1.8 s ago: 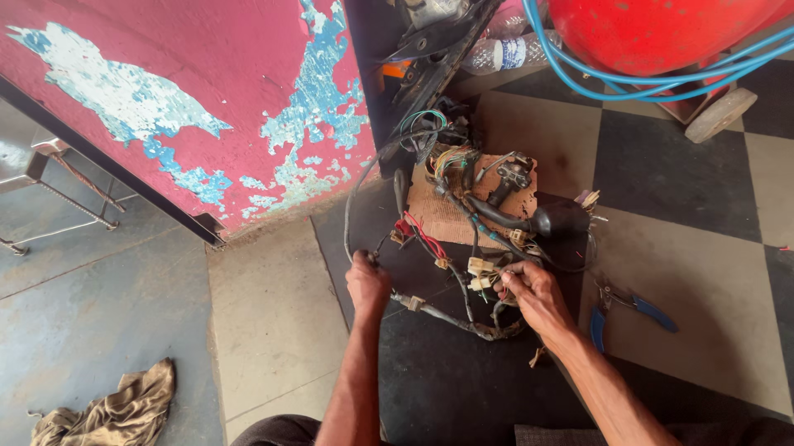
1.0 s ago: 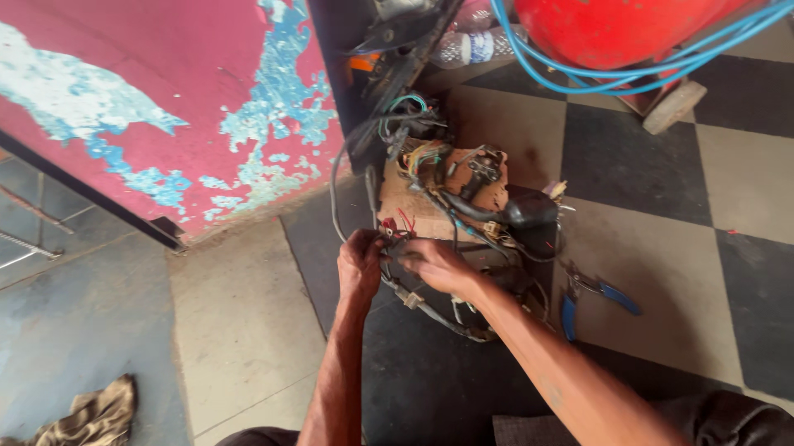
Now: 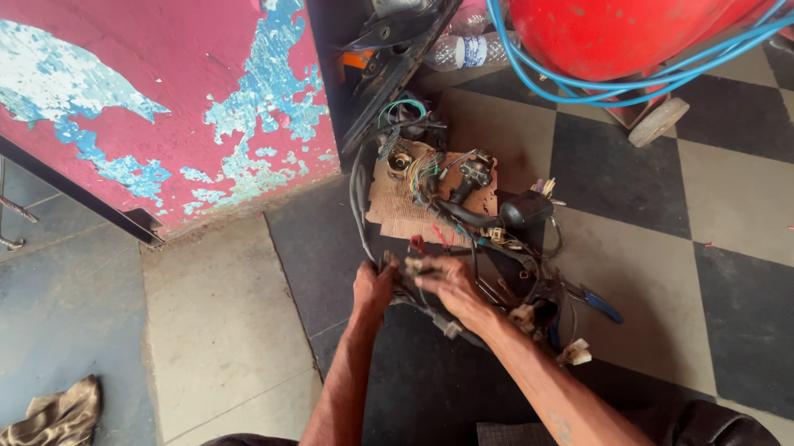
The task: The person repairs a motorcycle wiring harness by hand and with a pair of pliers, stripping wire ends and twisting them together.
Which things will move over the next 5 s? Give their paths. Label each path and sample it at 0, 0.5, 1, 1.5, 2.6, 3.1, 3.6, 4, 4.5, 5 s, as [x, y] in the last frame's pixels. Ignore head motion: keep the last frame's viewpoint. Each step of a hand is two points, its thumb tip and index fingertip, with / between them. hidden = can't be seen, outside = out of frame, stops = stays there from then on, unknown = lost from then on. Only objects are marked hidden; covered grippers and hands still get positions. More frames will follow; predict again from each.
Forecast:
motorcycle wiring harness: [453, 227] [467, 225] [472, 222] [480, 223] [471, 224] [468, 216] [464, 216] [471, 224] [481, 225] [489, 222]
left hand: [396, 259]/[388, 269] [398, 269]/[378, 270] [397, 282]/[371, 269] [472, 242]/[464, 220] [432, 238]/[449, 251] [442, 235]/[451, 248] [448, 238]/[459, 251] [437, 232]/[450, 240] [435, 233]/[454, 243] [504, 287]/[501, 267]
right hand: [416, 285]/[413, 273] [459, 259]/[463, 242] [501, 265]/[492, 237] [477, 264]/[475, 260] [464, 276]/[457, 262] [465, 262]/[465, 233] [455, 266]/[454, 252] [504, 274]/[503, 242] [499, 285]/[500, 293] [528, 254]/[513, 259]

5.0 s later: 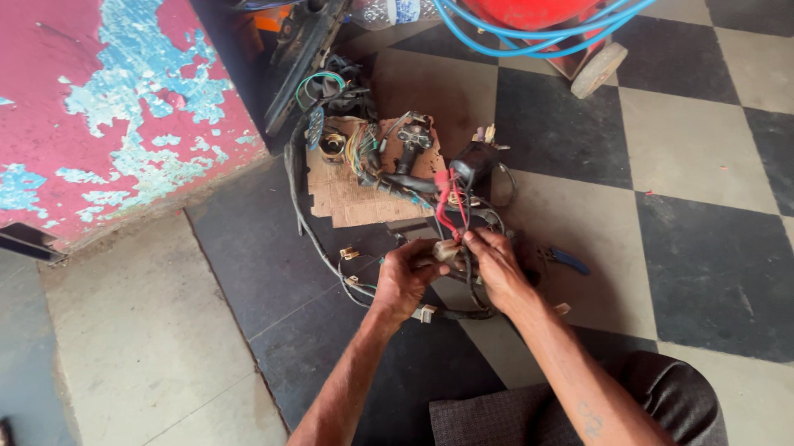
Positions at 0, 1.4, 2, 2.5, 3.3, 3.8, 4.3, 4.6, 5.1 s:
motorcycle wiring harness: [424, 201] [419, 204] [422, 202] [404, 211] [404, 207] [403, 208] [406, 205] [409, 205] [412, 201]
blue-handled pliers: [561, 259] [561, 259] [561, 259] [561, 259] hidden hidden [547, 254] [551, 266] [576, 223]
left hand: [443, 270]/[440, 248] [416, 252]/[425, 244] [411, 250]/[412, 246] [299, 245]/[300, 246] [312, 238]/[303, 232] [341, 214]/[347, 229] [314, 214]/[321, 226] [323, 233]/[274, 205] [341, 238]/[327, 217]
right hand: [467, 231]/[453, 237] [461, 241]/[449, 242] [456, 243]/[447, 247] [472, 239]/[475, 226] [537, 254]/[550, 236] [537, 252]/[539, 243] [546, 265]/[550, 243] [551, 273]/[558, 254] [576, 231]/[572, 227]

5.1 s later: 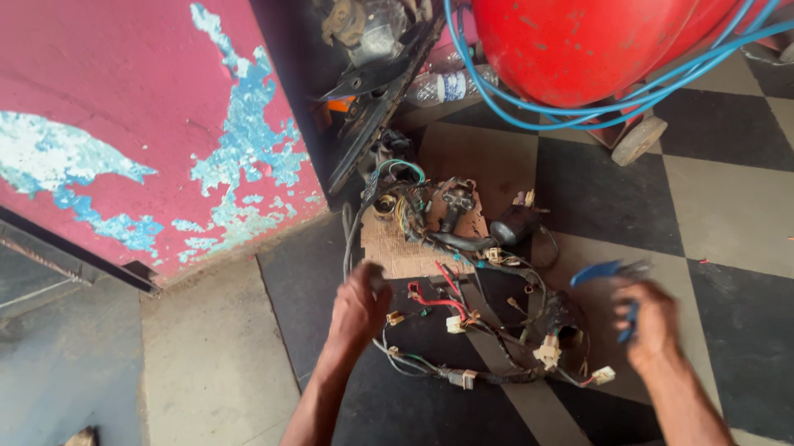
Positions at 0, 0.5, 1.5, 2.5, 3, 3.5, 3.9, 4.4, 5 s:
blue-handled pliers: [620, 282] [596, 335] [498, 363] [498, 361] [501, 359] [501, 359] [506, 346] [562, 299] [572, 291]
left hand: [387, 288]/[375, 269] [424, 348]/[418, 331] [418, 338]/[414, 300] [419, 333]/[411, 333] [428, 324]/[415, 307] [422, 320]/[409, 295] [420, 312]/[412, 293] [430, 333]/[422, 308] [474, 391]/[462, 371]
right hand: [622, 291]/[617, 286] [560, 312]/[552, 327] [514, 345]/[511, 321] [514, 341]/[509, 317] [515, 342]/[511, 318] [509, 339]/[508, 321] [517, 336]/[516, 322] [577, 269]/[540, 303] [609, 261]/[553, 292]

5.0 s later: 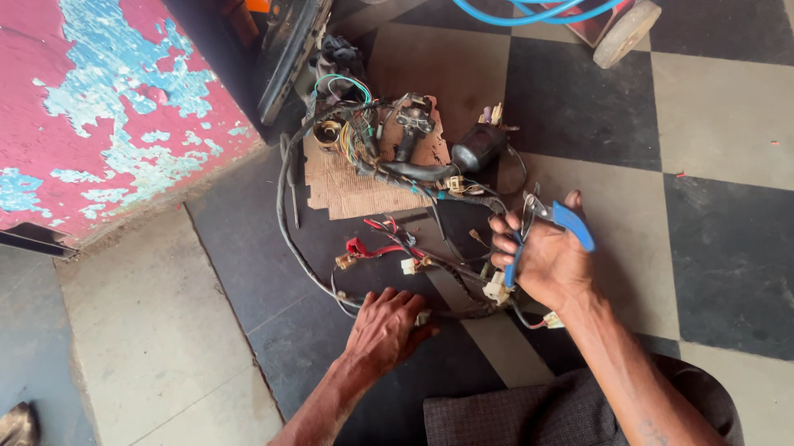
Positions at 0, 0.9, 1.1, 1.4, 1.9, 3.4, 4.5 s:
blue-handled pliers: [541, 227] [560, 227] [558, 227] [555, 226] [542, 235] [553, 235] [553, 235]
left hand: [431, 333]/[420, 313] [389, 280]/[373, 256] [376, 299]/[362, 247] [386, 302]/[373, 253] [393, 273]/[375, 258] [398, 263]/[361, 257] [365, 262]/[362, 259]
right hand: [586, 190]/[519, 228] [593, 200]/[532, 199] [591, 200]/[532, 198] [585, 204]/[528, 203] [532, 228]/[547, 214] [419, 276]/[416, 258] [424, 275]/[420, 257]

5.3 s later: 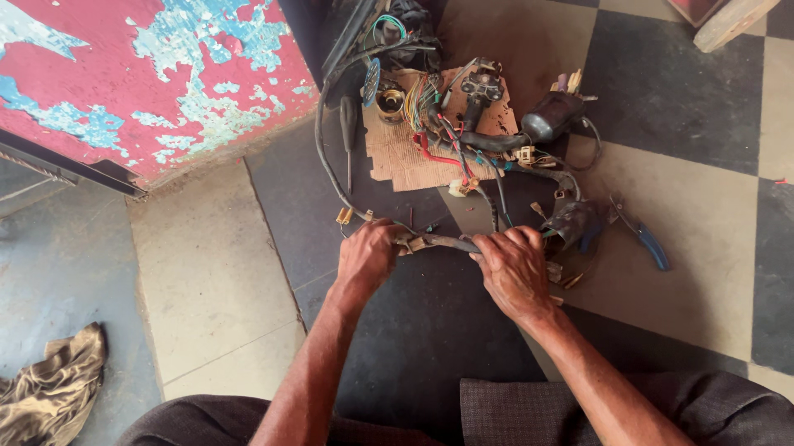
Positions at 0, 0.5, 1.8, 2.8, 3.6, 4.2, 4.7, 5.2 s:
left hand: [401, 245]/[410, 233] [398, 248]/[413, 232] [414, 233]/[413, 228] [411, 215]/[398, 224] [427, 234]/[424, 238] [422, 240]/[418, 232] stops
right hand: [476, 256]/[476, 240] [475, 256]/[475, 242] [471, 258]/[473, 244] [471, 258]/[470, 243] [469, 261]/[470, 248] [435, 236]/[434, 198] [441, 205]/[439, 207] [444, 240]/[441, 217]

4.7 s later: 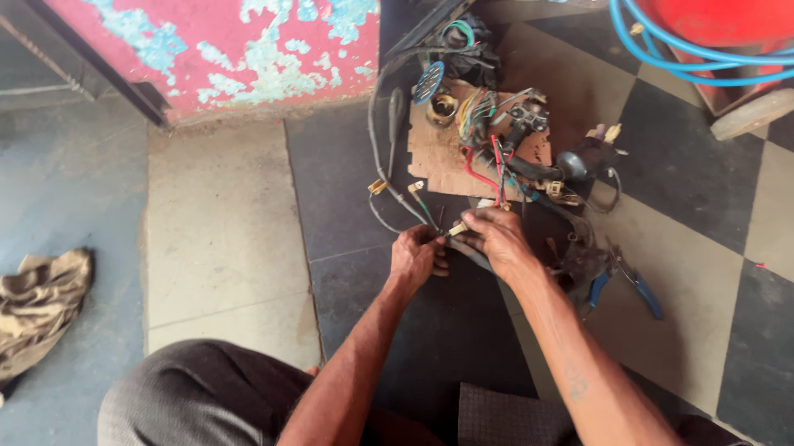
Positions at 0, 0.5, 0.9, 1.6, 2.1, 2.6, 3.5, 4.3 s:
left hand: [443, 237]/[444, 239] [444, 240]/[446, 241] [447, 246]/[448, 245] [453, 243]/[449, 240] [453, 253]/[448, 254] [457, 247]/[459, 245] [454, 242]/[469, 234] [463, 233]/[473, 232]
right hand: [468, 217]/[466, 217] [468, 249]/[469, 228] [474, 252]/[471, 235] [467, 236]/[470, 240] [466, 219]/[475, 227] [472, 215]/[474, 225] [468, 232]/[470, 231] [475, 231]/[478, 211]

